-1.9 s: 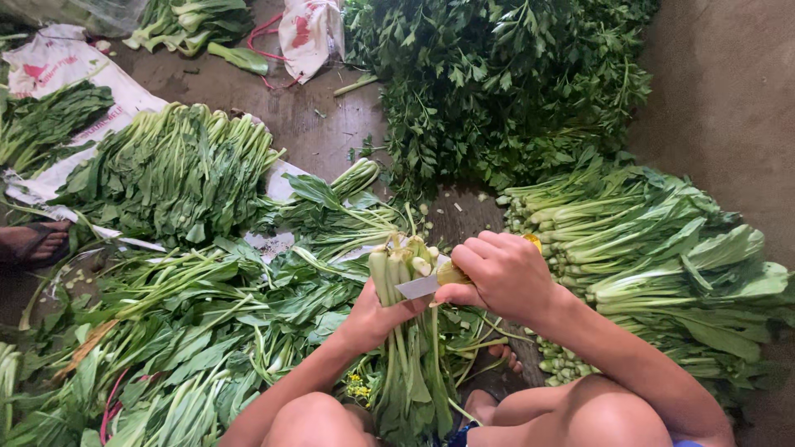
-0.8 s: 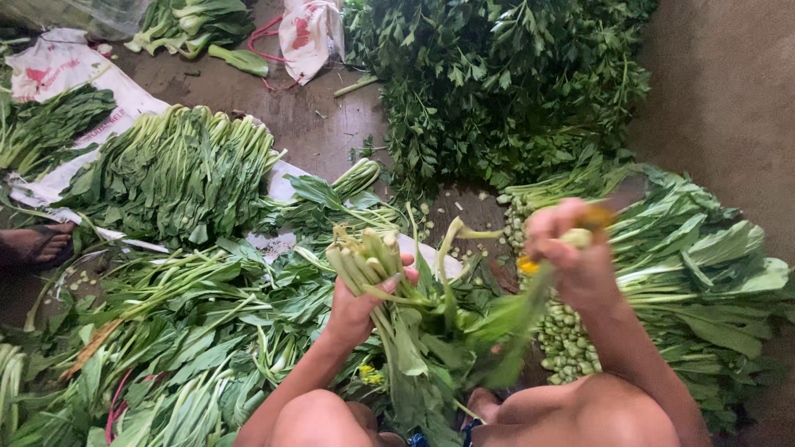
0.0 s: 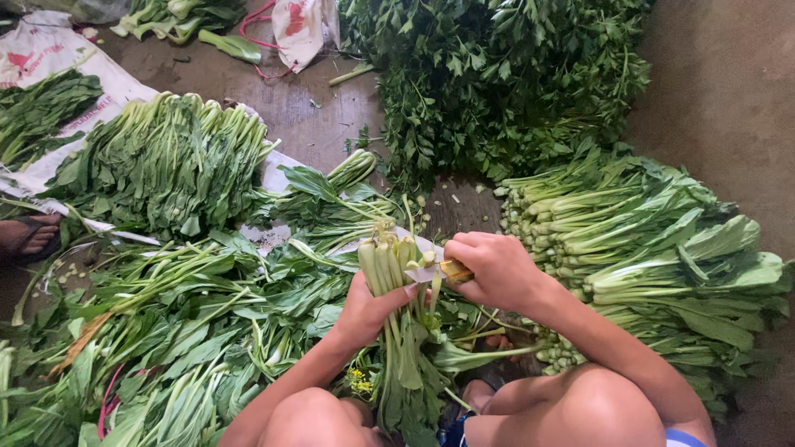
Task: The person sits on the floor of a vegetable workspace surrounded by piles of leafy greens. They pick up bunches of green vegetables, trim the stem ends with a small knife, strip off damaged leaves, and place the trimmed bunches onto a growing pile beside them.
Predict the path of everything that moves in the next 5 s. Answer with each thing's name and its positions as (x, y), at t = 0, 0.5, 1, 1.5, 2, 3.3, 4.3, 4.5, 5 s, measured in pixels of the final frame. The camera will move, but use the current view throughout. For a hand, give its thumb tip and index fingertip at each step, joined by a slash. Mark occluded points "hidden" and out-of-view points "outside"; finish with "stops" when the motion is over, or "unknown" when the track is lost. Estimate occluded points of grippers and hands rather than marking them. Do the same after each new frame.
small knife with yellow handle: (445, 269) (475, 257) (473, 247) (682, 199) (764, 232) (439, 265) (466, 250) (487, 236) (522, 218)
large bunch of leafy greens: (400, 317) (404, 317) (412, 316) (433, 281) (423, 264) (396, 320) (414, 321) (416, 315) (421, 307)
left hand: (413, 289)/(419, 268) (411, 291)/(414, 270) (415, 288)/(416, 266) (384, 280)/(386, 262) (293, 275)/(319, 265) (401, 285)/(401, 259) (404, 289)/(402, 265) (398, 284)/(394, 258) (386, 270)/(381, 258)
right hand: (450, 280)/(456, 261) (466, 278)/(476, 260) (441, 281)/(436, 265) (616, 189)/(610, 183) (734, 198)/(721, 194) (435, 281)/(436, 254) (437, 283)/(447, 272) (451, 269)/(455, 237) (470, 246)/(476, 236)

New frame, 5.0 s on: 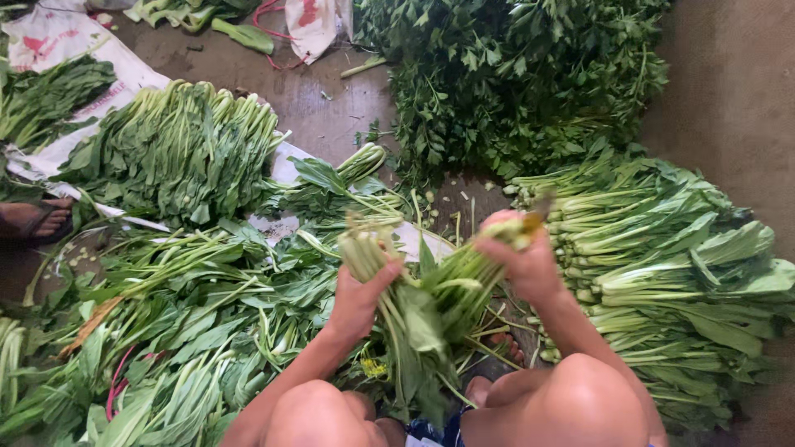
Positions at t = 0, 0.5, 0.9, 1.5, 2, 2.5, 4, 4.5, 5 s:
small knife with yellow handle: (534, 219) (654, 242) (460, 266) (447, 274) (476, 259) (461, 258) (448, 280) (522, 243) (548, 239)
large bunch of leafy greens: (429, 304) (401, 308) (412, 323) (413, 324) (415, 325) (428, 325) (422, 322) (451, 304) (467, 310)
left hand: (395, 266)/(390, 253) (405, 276)/(397, 255) (430, 295)/(421, 274) (433, 298)/(428, 271) (432, 298)/(425, 283) (419, 287)/(431, 266) (430, 293)/(429, 281) (418, 276)/(402, 255) (414, 262)/(413, 261)
right hand: (481, 245)/(487, 235) (589, 217)/(613, 213) (441, 287)/(449, 263) (446, 295)/(444, 266) (458, 278)/(466, 265) (431, 297)/(430, 277) (449, 298)/(444, 273) (495, 247)/(509, 235) (493, 277)/(488, 243)

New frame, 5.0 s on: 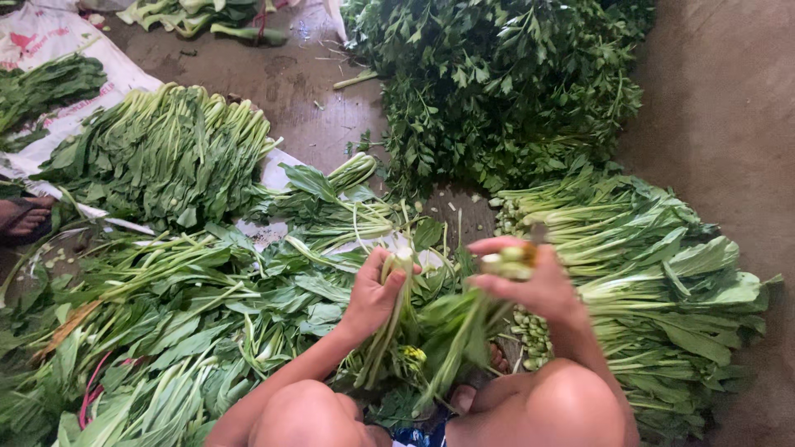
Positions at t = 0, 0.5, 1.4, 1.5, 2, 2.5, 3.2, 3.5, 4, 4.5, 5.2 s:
small knife with yellow handle: (532, 250) (459, 256) outside outside (596, 282) (588, 257) (478, 273) (509, 269) (492, 277) (498, 272) (498, 245)
large bunch of leafy greens: (453, 317) (436, 320) (718, 293) (794, 281) (661, 257) (640, 233) stops
small bunch of leafy greens: (345, 211) (345, 211) (345, 211) (345, 211) (345, 211) (345, 211) (345, 211) (345, 211) (331, 237) (323, 229) (383, 270)
left hand: (403, 270)/(402, 269) (415, 275)/(412, 270) (408, 359)/(399, 346) (409, 355)/(399, 344) (411, 352)/(398, 345) (414, 339)/(400, 337) (386, 250)/(379, 247) (376, 245)/(383, 210) (374, 258)/(377, 229) (378, 242)/(378, 216) (378, 227)/(382, 198)
right hand: (479, 285)/(475, 253) (422, 300)/(416, 264) (778, 297)/outside (792, 270)/outside (608, 293)/(590, 268) (568, 283)/(586, 244) (462, 272)/(448, 279) (494, 272)/(481, 276) (474, 279)/(466, 284) (480, 273)/(468, 279) (477, 252)/(472, 249)

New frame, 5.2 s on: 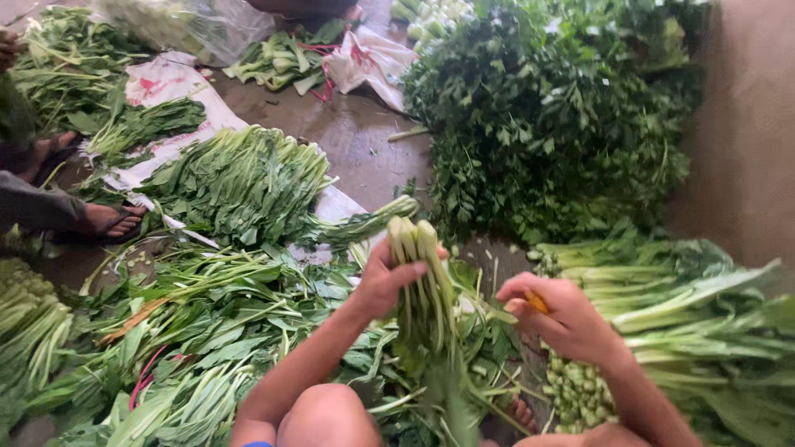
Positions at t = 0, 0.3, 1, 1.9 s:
small knife with yellow handle: (535, 300) (487, 311) (504, 297) (566, 299)
small bunch of leafy greens: (426, 304) (448, 346) (449, 358) (446, 334)
left hand: (420, 269)/(427, 243) (446, 320)/(456, 296) (453, 341)/(462, 314) (423, 305)/(411, 284)
right hand: (514, 305)/(509, 301) (495, 307)/(500, 311) (504, 296)/(502, 314) (534, 300)/(530, 287)

